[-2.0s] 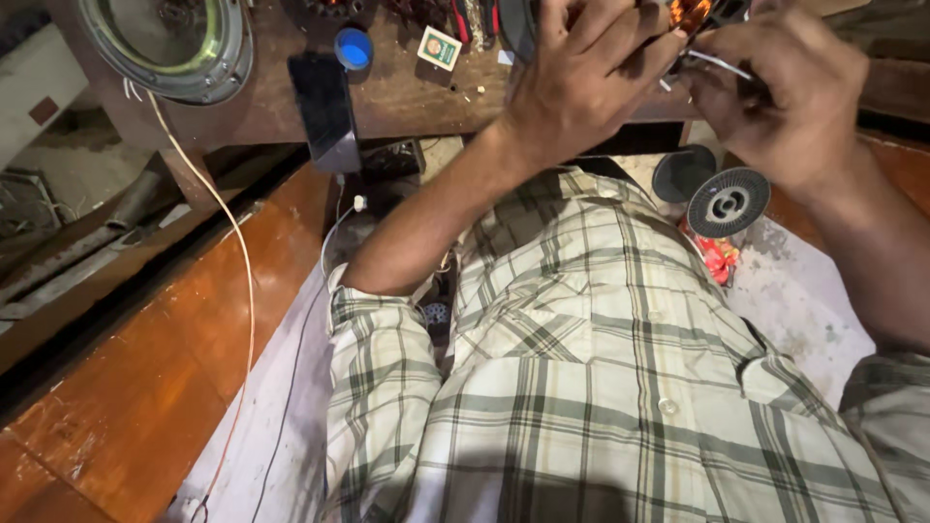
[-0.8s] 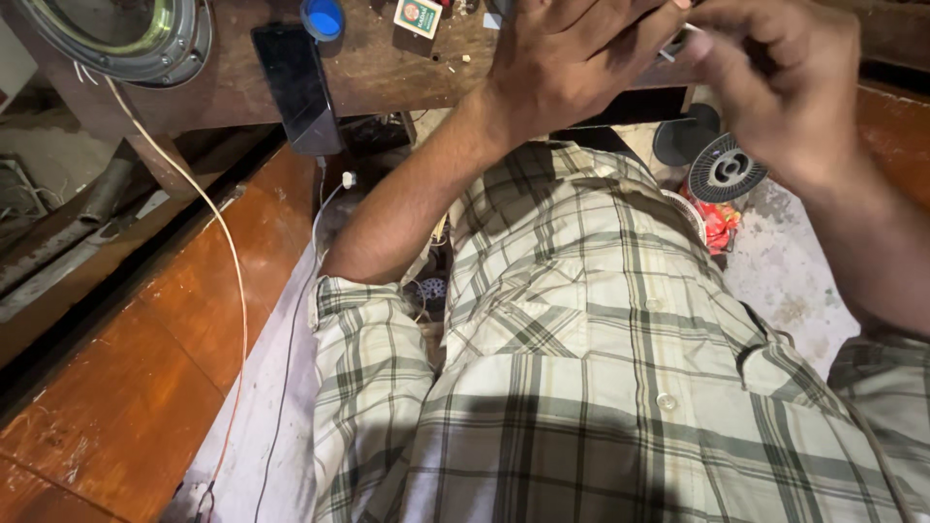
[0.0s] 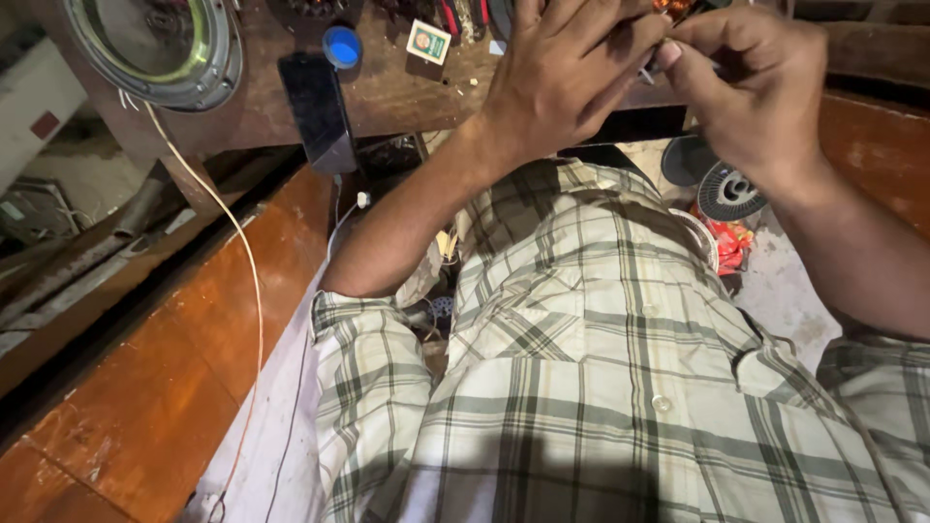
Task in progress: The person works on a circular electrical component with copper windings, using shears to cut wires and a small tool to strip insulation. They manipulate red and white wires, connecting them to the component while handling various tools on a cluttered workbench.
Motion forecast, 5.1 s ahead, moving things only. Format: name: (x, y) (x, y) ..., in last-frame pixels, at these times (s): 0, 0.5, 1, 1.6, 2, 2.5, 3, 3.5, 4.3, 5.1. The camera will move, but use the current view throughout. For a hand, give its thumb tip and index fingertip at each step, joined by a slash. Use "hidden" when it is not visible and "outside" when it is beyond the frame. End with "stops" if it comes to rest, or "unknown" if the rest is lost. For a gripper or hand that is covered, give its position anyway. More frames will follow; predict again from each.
large copper-wound stator: (670, 6) (656, 4) (663, 10) (665, 12) (650, 19) (669, 6) (676, 8) outside (666, 2) outside
dark lead wire with white sleeve: (690, 55) (675, 65) (688, 67) (678, 54) (670, 44) (666, 60) (667, 59) (672, 48) (694, 52) (695, 62)
left hand: (633, 65)/(659, 15) (618, 61)/(649, 28) (630, 59)/(652, 35) (639, 55)/(658, 33) (632, 62)/(653, 33) (625, 66)/(651, 33) (626, 62)/(656, 27) (636, 50)/(657, 26) (617, 61)/(639, 36) (638, 46)/(650, 20)
right hand: (672, 47)/(674, 50) (692, 90)/(700, 95) (687, 82)/(699, 68) (680, 50)/(678, 44) (675, 66)/(677, 54) (658, 63)/(688, 51) (668, 67)/(691, 53) (679, 57)/(694, 41) (694, 60)/(702, 51) (683, 52)/(692, 37)

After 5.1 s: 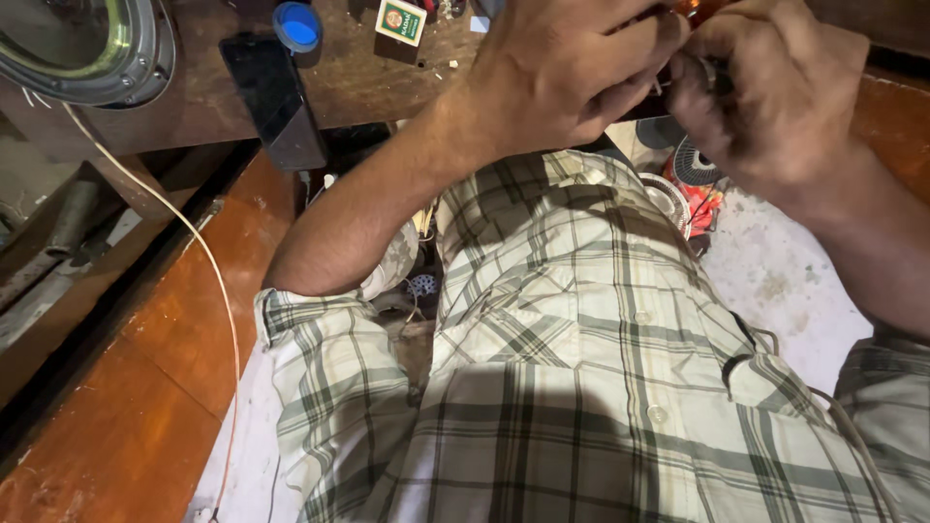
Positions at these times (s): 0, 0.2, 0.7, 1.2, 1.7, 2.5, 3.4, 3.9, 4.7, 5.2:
dark lead wire with white sleeve: (708, 72) (707, 74) (707, 80) (688, 58) (710, 56) hidden (697, 56) (692, 46) hidden hidden
left hand: (653, 58)/(670, 33) (648, 67)/(673, 34) (637, 75)/(674, 30) (643, 76)/(681, 27) (650, 67)/(681, 32) (654, 62)/(682, 35) (637, 63)/(668, 34) (628, 71)/(657, 32) (575, 253)/(582, 223) (581, 161)/(574, 132)
right hand: (696, 61)/(710, 47) (697, 69)/(715, 53) (676, 70)/(701, 56) (701, 77)/(706, 77) (714, 70)/(708, 51) (710, 64)/(714, 51) (724, 75)/(735, 80) (750, 50)/(749, 73) unknown

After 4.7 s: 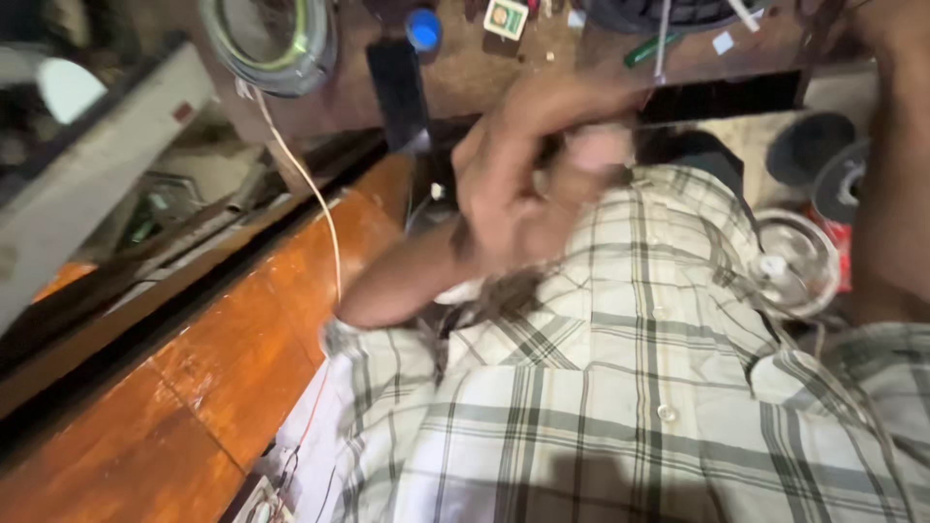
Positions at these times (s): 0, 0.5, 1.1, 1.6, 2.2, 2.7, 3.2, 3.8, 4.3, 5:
scissors with maroon handles: hidden hidden (908, 83) (929, 135) (735, 216) (708, 201) (742, 201) (785, 178) (784, 184) (749, 199)
wooden drawer: (712, 99) (723, 118) (749, 161) stops
white insulation paper strip: hidden hidden hidden hidden (656, 145) (690, 141) (590, 178) (596, 161) hidden hidden
left hand: (623, 159)/(632, 127) (685, 161)/(679, 130) (674, 118)/(655, 116) (643, 85)/(620, 73) (650, 155)/(630, 145) (663, 163)/(649, 146) (581, 208)/(566, 198) (637, 134)/(631, 136) (646, 140)/(629, 137) (646, 143)/(642, 133)

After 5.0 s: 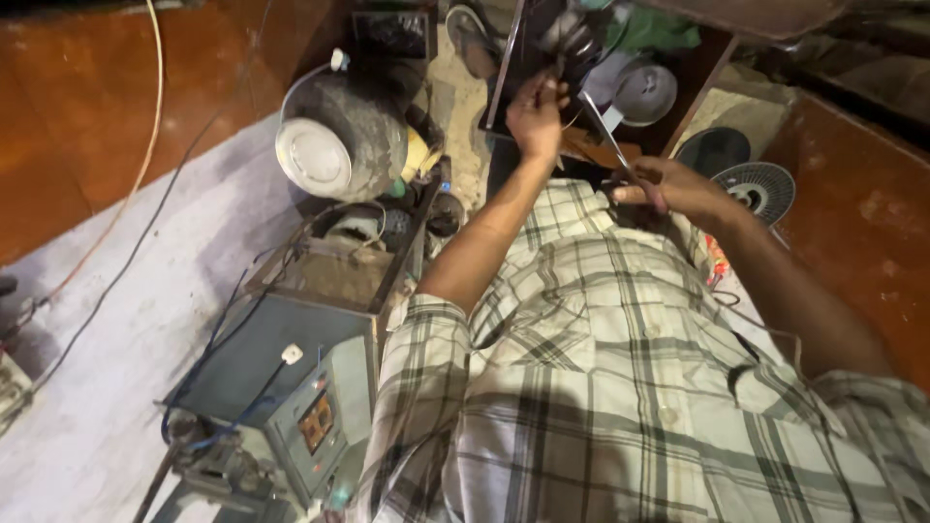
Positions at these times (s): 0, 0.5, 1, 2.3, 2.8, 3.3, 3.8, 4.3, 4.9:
scissors with maroon handles: (622, 160) (573, 106) (573, 98) (636, 103) (614, 123) outside stops
clear plastic film piece: (561, 51) (513, 37) (511, 34) (621, 36) (599, 82) outside outside outside outside
left hand: (549, 66)/(548, 51) (524, 62)/(523, 34) (530, 48)/(530, 31) (614, 41)/(620, 12) (601, 62)/(603, 37) outside outside outside outside
right hand: (615, 195)/(614, 178) (568, 143)/(561, 119) (571, 139)/(559, 105) (585, 180)/(636, 89) (578, 175)/(611, 105) (710, 16)/outside outside outside outside

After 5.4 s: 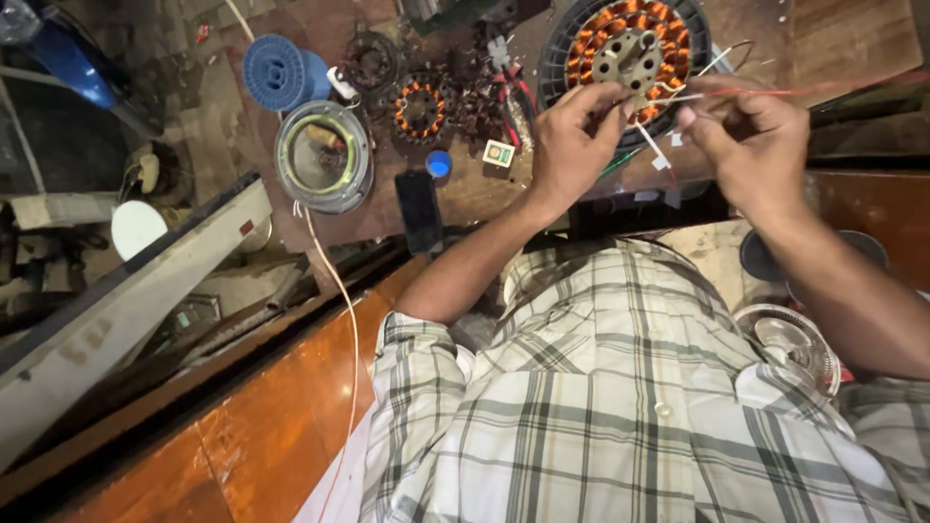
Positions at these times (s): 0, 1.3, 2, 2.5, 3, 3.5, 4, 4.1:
dark lead wire with white sleeve: (711, 65) (711, 65) (711, 65) (711, 65) (629, 88) (651, 98) stops
red lead wire with white sleeve: (690, 96) (678, 106) (628, 101) (635, 103) (529, 123) stops
left hand: (627, 106)/(622, 90) (633, 113)/(633, 93) (621, 123)/(616, 96) (618, 118)/(620, 89) (602, 132)/(629, 98) (612, 124)/(632, 103) (611, 135)/(637, 104) (613, 131)/(638, 100)
right hand: (692, 115)/(694, 93) (712, 138)/(697, 118) (650, 115)/(652, 101) (684, 101)/(685, 91) (657, 111)/(651, 91) (703, 124)/(672, 91) (688, 114)/(669, 93) (696, 118)/(667, 97)

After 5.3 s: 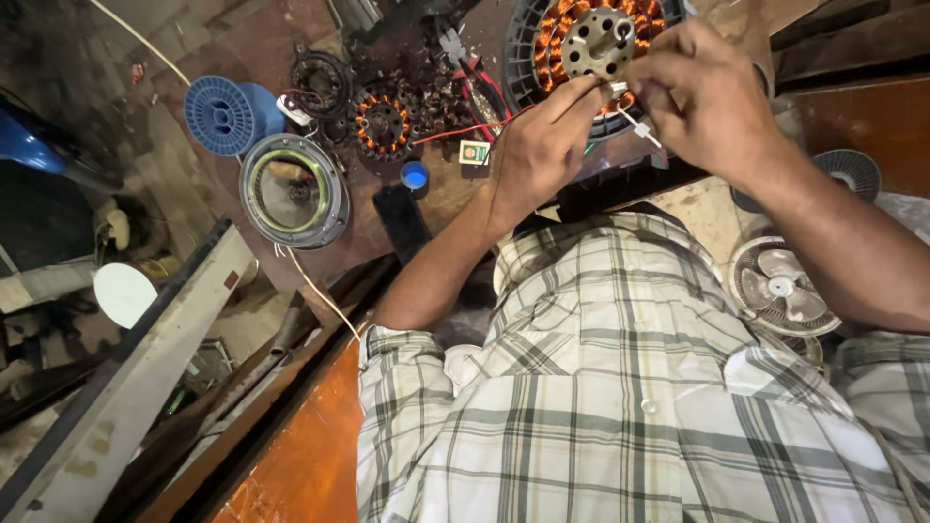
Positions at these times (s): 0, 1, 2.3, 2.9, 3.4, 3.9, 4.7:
large copper-wound stator: (597, 42) (596, 44) (593, 43) (586, 53) (591, 48) (582, 59) (591, 53)
wooden drawer: (625, 190) (625, 190) (625, 190) (625, 190) (625, 190) (645, 187) (651, 205)
dark lead wire with white sleeve: (618, 86) (622, 88) (592, 96) (573, 103) (596, 96) (620, 89) (640, 87)
red lead wire with white sleeve: (487, 126) (489, 122) (486, 124) (570, 110) (584, 107) (598, 103) (605, 104)
red lead wire with white sleeve: (641, 128) (627, 155) (595, 106) (585, 115) hidden hidden (641, 99)
left hand: (585, 116)/(603, 86) (583, 113)/(602, 88) (579, 116)/(578, 82) (564, 188)/(565, 167) (573, 120)/(580, 100) (569, 117)/(580, 100) (574, 124)/(593, 103)
right hand: (652, 91)/(638, 76) (627, 138)/(627, 117) (612, 119)/(608, 96) (612, 114)/(603, 90) (610, 111)/(609, 88) (615, 232)/(627, 198) (591, 198)/(590, 190)

